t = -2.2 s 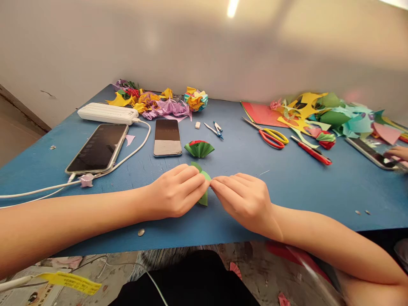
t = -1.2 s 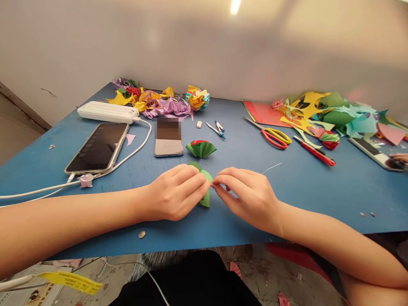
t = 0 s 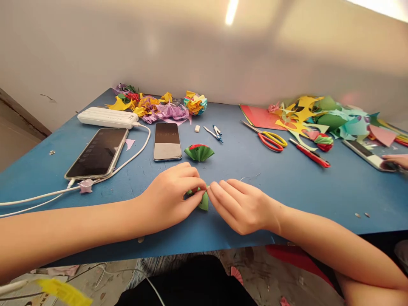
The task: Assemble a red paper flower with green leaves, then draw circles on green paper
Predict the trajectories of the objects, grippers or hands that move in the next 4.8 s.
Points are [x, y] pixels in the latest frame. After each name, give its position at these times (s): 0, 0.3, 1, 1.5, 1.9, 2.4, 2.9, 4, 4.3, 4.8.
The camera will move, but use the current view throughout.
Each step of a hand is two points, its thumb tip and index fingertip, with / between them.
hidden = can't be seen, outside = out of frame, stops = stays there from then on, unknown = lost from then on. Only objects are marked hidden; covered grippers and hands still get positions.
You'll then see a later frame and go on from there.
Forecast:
pleated green paper leaf: [194, 191] [198, 172] [193, 190] hidden hidden hidden [203, 182] [200, 178] stops
thin white wire: [242, 179] [246, 180] [256, 181] [263, 182] [259, 178] [260, 179] [278, 185] [258, 169] [257, 170] [254, 168]
left hand: [201, 186]/[204, 188] [203, 200]/[203, 194] [204, 187]/[206, 193] [202, 189]/[201, 194] [202, 192]/[201, 197] [204, 201]/[201, 199] [208, 202]/[208, 197] [206, 197]/[209, 197] [202, 199]/[208, 195] [205, 202]/[205, 197]
right hand: [215, 204]/[209, 195] [215, 191]/[213, 190] [216, 202]/[212, 195] [217, 197]/[216, 198] [214, 198]/[214, 198] [215, 195]/[216, 198] stops

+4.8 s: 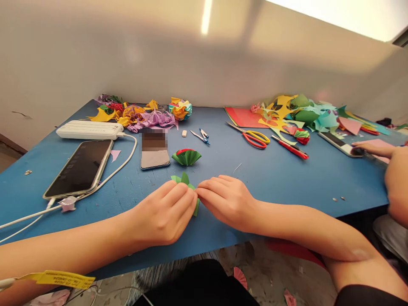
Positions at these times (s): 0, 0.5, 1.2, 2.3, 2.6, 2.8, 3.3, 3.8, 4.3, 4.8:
pleated green paper leaf: [185, 181] [184, 182] [182, 182] [187, 176] [190, 201] [188, 178] [188, 179] [189, 179] [190, 186] [192, 181]
left hand: [192, 206]/[193, 201] [189, 204]/[187, 210] [190, 209]/[189, 208] [190, 205]/[192, 199] [186, 195]/[190, 198] [192, 208]/[195, 202] [187, 201]/[192, 200] [192, 210]/[197, 200] [189, 195]/[193, 195] [189, 196]/[189, 196]
right hand: [203, 195]/[200, 196] [202, 200]/[204, 206] [202, 198]/[201, 197] [204, 195]/[201, 193] [206, 202]/[201, 195] [206, 197]/[202, 196] [204, 198]/[203, 196] [207, 199]/[204, 198] [205, 200]/[200, 194] [205, 199]/[200, 194]

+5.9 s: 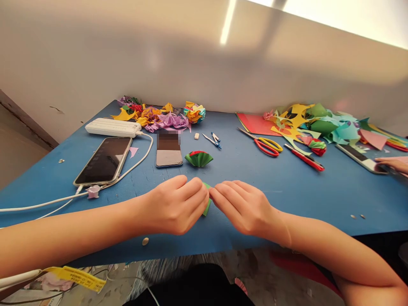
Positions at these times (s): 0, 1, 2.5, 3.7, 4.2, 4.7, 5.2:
pleated green paper leaf: [207, 187] [205, 189] [207, 184] [204, 177] [201, 177] [199, 177] [203, 195]
thin white wire: hidden hidden [257, 172] [210, 182] [208, 189] [205, 189] [207, 195]
left hand: [204, 203]/[204, 196] [202, 195]/[198, 194] [207, 188]/[203, 190] [197, 190]/[198, 184] [199, 200]/[201, 190] [196, 197]/[200, 188] [196, 196]/[204, 195]
right hand: [217, 200]/[213, 194] [215, 198]/[209, 188] [216, 202]/[208, 193] [226, 187]/[222, 183] [215, 196]/[214, 190] [214, 194]/[211, 187] [218, 204]/[213, 197]

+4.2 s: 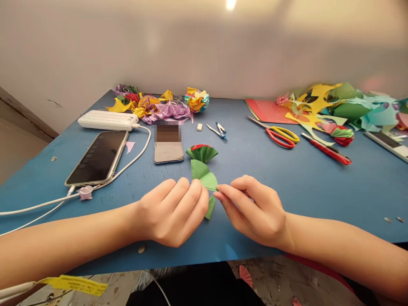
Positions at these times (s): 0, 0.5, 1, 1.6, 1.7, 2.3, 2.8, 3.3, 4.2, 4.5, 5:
pleated green paper leaf: [204, 176] [201, 177] [206, 198] [201, 188] [199, 186] [196, 180] [194, 176] [189, 173] [189, 180] [189, 182] [191, 179]
thin white wire: [213, 190] [209, 191] [212, 199] [211, 198] [210, 198] [260, 160] hidden hidden hidden hidden hidden
left hand: [201, 204]/[204, 192] [198, 202]/[203, 190] [198, 200]/[207, 200] [204, 209]/[204, 206] [204, 211]/[207, 203] [188, 181]/[193, 180] [191, 189]/[195, 187] [193, 202]/[197, 193] [192, 194]/[195, 193] [196, 200]/[195, 199] [193, 199]/[194, 199]
right hand: [221, 198]/[220, 192] [219, 196]/[216, 188] [224, 209]/[219, 201] [227, 213]/[216, 202] [227, 216]/[216, 203] [204, 194]/[198, 180] [208, 191]/[202, 181] [210, 188]/[206, 186] [212, 198]/[203, 189] [211, 196]/[207, 193] [210, 203]/[203, 194]

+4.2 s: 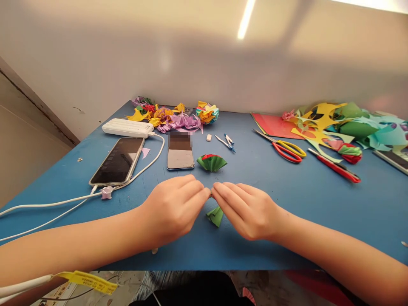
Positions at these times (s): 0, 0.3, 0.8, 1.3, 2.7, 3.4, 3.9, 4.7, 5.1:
pleated green paper leaf: [202, 186] [203, 188] [204, 185] [206, 182] [210, 201] [207, 190] [211, 194] [209, 189] [214, 189]
thin white wire: hidden hidden hidden hidden hidden hidden hidden [278, 203] [264, 190]
left hand: [205, 199]/[208, 198] [209, 205]/[208, 204] [207, 203]/[207, 204] [208, 209]/[209, 200] [205, 196]/[211, 196] [209, 216]/[215, 203] [210, 211]/[213, 202] [211, 215]/[212, 205] [211, 223]/[208, 211]
right hand: [223, 204]/[214, 195] [222, 202]/[218, 199] [221, 209]/[215, 201] [225, 206]/[219, 201] [223, 214]/[218, 202] [229, 208]/[220, 199] [228, 211]/[219, 203] [222, 212]/[219, 207] [224, 213]/[221, 211]

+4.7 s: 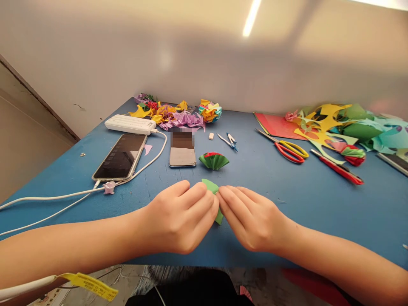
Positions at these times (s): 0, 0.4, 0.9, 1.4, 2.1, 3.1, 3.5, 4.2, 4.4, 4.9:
pleated green paper leaf: [211, 186] [216, 186] [214, 185] [212, 187] [206, 172] [212, 183] [210, 192] [216, 188] [214, 187] [210, 184]
thin white wire: [280, 201] [267, 189] [244, 183] [248, 182] [229, 161] [289, 180] [287, 175] [284, 179] [282, 179] [287, 185]
left hand: [213, 211]/[214, 202] [214, 219]/[210, 208] [214, 215]/[214, 204] [212, 186]/[205, 194] [197, 175]/[197, 176] [207, 193]/[211, 191] [207, 187]/[210, 192] [210, 193]/[213, 196] [210, 195]/[215, 199] [209, 204]/[214, 197]
right hand: [223, 209]/[221, 205] [226, 211]/[223, 208] [227, 216]/[219, 205] [221, 214]/[215, 200] [242, 168]/[238, 160] [225, 194]/[222, 190] [228, 196]/[219, 184] [231, 201]/[223, 192] [234, 203]/[223, 196] [228, 206]/[220, 197]

